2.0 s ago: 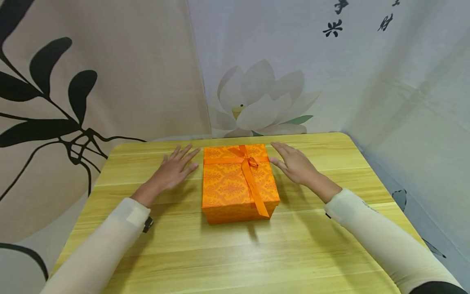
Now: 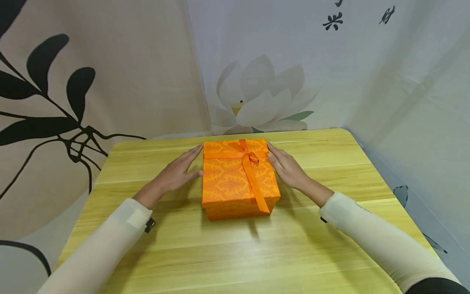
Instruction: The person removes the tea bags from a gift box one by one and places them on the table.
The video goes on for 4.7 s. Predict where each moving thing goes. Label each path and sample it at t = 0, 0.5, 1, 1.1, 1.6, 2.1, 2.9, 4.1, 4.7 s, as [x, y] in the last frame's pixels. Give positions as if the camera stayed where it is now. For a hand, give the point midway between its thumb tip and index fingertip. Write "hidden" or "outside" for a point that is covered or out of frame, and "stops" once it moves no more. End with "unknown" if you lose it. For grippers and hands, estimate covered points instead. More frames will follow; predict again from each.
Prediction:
orange gift box lid with ribbon: [239, 170] [239, 168] [234, 164] [234, 165] [234, 161] [232, 156] [224, 151] [173, 153] [149, 160]
right hand: [262, 148] [263, 146] [261, 140] [261, 140] [261, 138] [261, 134] [254, 131] [205, 133] [182, 148]

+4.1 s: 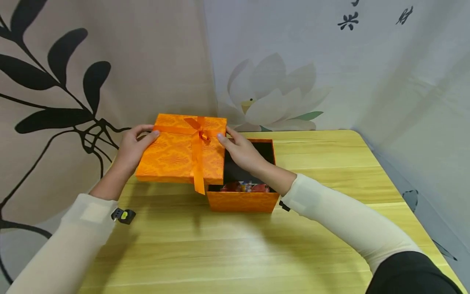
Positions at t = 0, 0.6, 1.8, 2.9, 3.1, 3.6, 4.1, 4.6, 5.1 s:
orange gift box lid with ribbon: [185, 148] [161, 154] [148, 178] [160, 187] stops
left hand: [153, 129] [133, 138] [126, 162] [139, 171] [137, 170] [134, 166] [145, 150] [177, 144] [206, 148]
right hand: [217, 130] [193, 144] [173, 164] [168, 173] [167, 171] [170, 167] [168, 162] [203, 153] [219, 156]

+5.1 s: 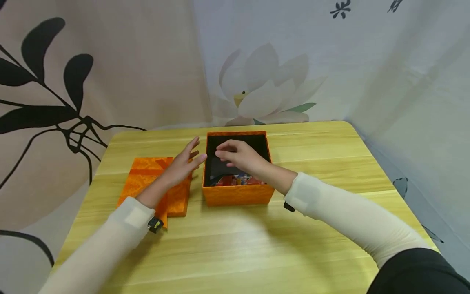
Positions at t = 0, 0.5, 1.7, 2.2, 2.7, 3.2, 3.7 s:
right hand: [212, 152] [219, 157] [224, 176] [221, 176] [222, 175] [226, 165] unknown

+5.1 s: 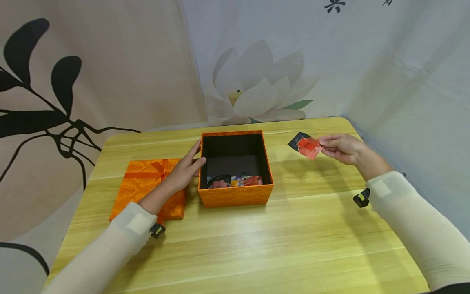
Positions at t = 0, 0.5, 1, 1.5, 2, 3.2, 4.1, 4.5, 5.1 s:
red and black tea bag: [305, 145] [302, 153] [299, 162] [298, 166] [302, 167] hidden [301, 165] stops
right hand: [315, 141] [311, 149] [307, 156] [305, 160] [307, 160] [222, 162] [218, 181] [221, 176] [220, 172]

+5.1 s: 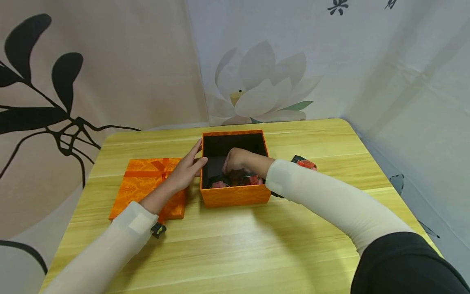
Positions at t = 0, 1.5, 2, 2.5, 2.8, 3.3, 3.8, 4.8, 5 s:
pink and black tea bag: [220, 183] [241, 157] [283, 138] [304, 162] [303, 176] [303, 189] [307, 192] [306, 199] [306, 199]
right hand: [221, 172] [248, 144] [293, 131] [313, 155] [312, 170] [311, 181] [313, 186] [228, 155] [223, 165]

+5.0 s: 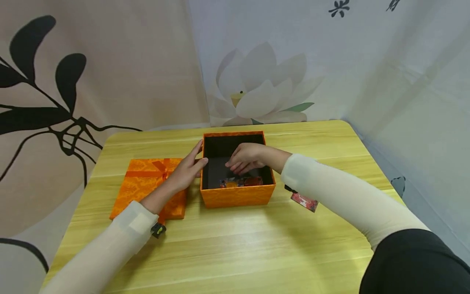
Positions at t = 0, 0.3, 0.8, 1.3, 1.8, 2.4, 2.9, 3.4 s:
dark tea bag with yellow label: [231, 183] [231, 183] [231, 183] [229, 182] [228, 182] [225, 180] [227, 172] [256, 152]
right hand: [223, 165] [226, 172] [231, 167] [234, 172] [232, 172] [228, 174] [232, 160] [264, 145]

